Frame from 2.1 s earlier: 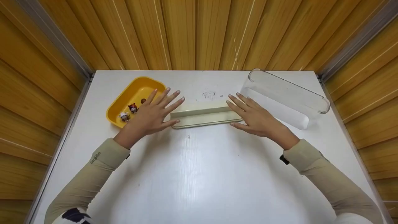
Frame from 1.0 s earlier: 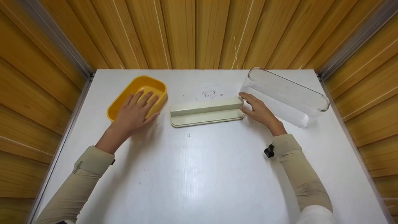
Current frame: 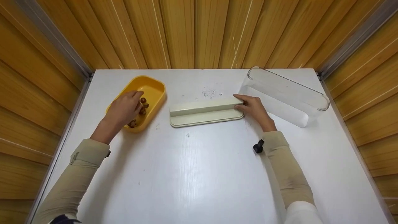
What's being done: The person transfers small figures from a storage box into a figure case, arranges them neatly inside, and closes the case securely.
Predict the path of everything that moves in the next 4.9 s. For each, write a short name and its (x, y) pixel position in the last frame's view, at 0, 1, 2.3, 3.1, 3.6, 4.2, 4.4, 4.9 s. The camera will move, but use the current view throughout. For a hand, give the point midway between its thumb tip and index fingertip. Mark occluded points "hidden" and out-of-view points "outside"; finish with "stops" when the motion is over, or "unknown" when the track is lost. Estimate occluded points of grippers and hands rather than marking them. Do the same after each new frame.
small figure with round brown head: (144, 103) (144, 103) (144, 102) (144, 96) (151, 95) (161, 102) (165, 104) (172, 111)
left hand: (145, 100) (148, 102) (151, 103) (150, 98) (157, 98) (166, 107) (171, 109) (176, 114)

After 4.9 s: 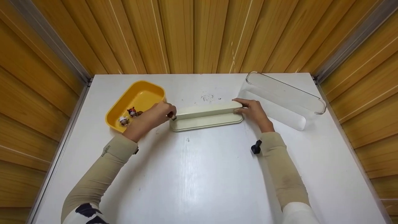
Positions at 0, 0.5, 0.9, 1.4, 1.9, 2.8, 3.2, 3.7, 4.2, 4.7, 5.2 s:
small figure with round brown head: (172, 116) (177, 120) stops
left hand: (176, 119) (183, 122) (184, 122) (185, 124) (184, 122) (144, 103) (139, 108) (138, 112) stops

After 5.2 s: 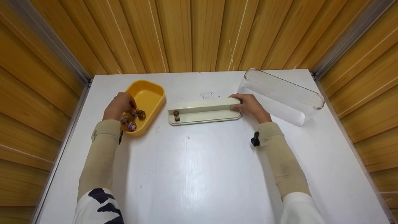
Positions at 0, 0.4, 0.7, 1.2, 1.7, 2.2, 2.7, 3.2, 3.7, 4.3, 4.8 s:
small red-headed figure: (134, 112) (131, 110) (129, 105) (146, 104) (158, 106) (169, 111) (182, 112) (188, 114) stops
left hand: (138, 111) (135, 110) (135, 107) (150, 108) (164, 110) (175, 114) (188, 116) (193, 117) (195, 116) (194, 115) (161, 104)

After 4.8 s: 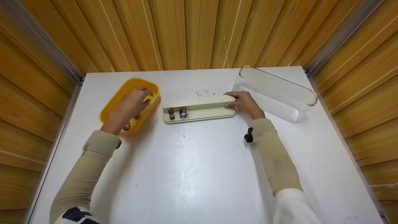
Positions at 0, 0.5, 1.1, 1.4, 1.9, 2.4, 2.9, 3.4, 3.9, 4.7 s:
small white figure: (118, 118) (118, 118) (119, 118) (119, 118) (119, 117) (119, 117) (117, 105) (136, 86) (153, 95) (172, 101)
left hand: (155, 102) (126, 110) (122, 118) (122, 119) (122, 119) (125, 118) (126, 106) (143, 90) (159, 97) (178, 103)

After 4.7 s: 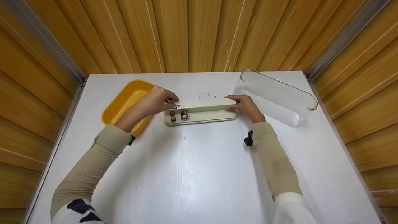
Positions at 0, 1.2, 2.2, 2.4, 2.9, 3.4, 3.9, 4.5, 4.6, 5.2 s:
small white figure: (175, 104) (181, 108) (188, 112) (188, 112) (191, 112) (194, 111) (196, 113) stops
left hand: (180, 106) (187, 110) (192, 113) (193, 114) (196, 113) (198, 112) stops

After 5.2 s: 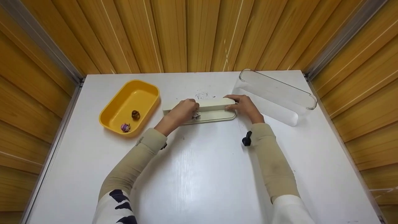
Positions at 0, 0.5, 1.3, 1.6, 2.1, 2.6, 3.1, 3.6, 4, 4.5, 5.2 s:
left hand: (199, 112) (154, 101) (142, 116) (141, 116) (141, 116) (141, 117) (141, 117) (141, 116) (139, 117) (136, 118) (139, 111)

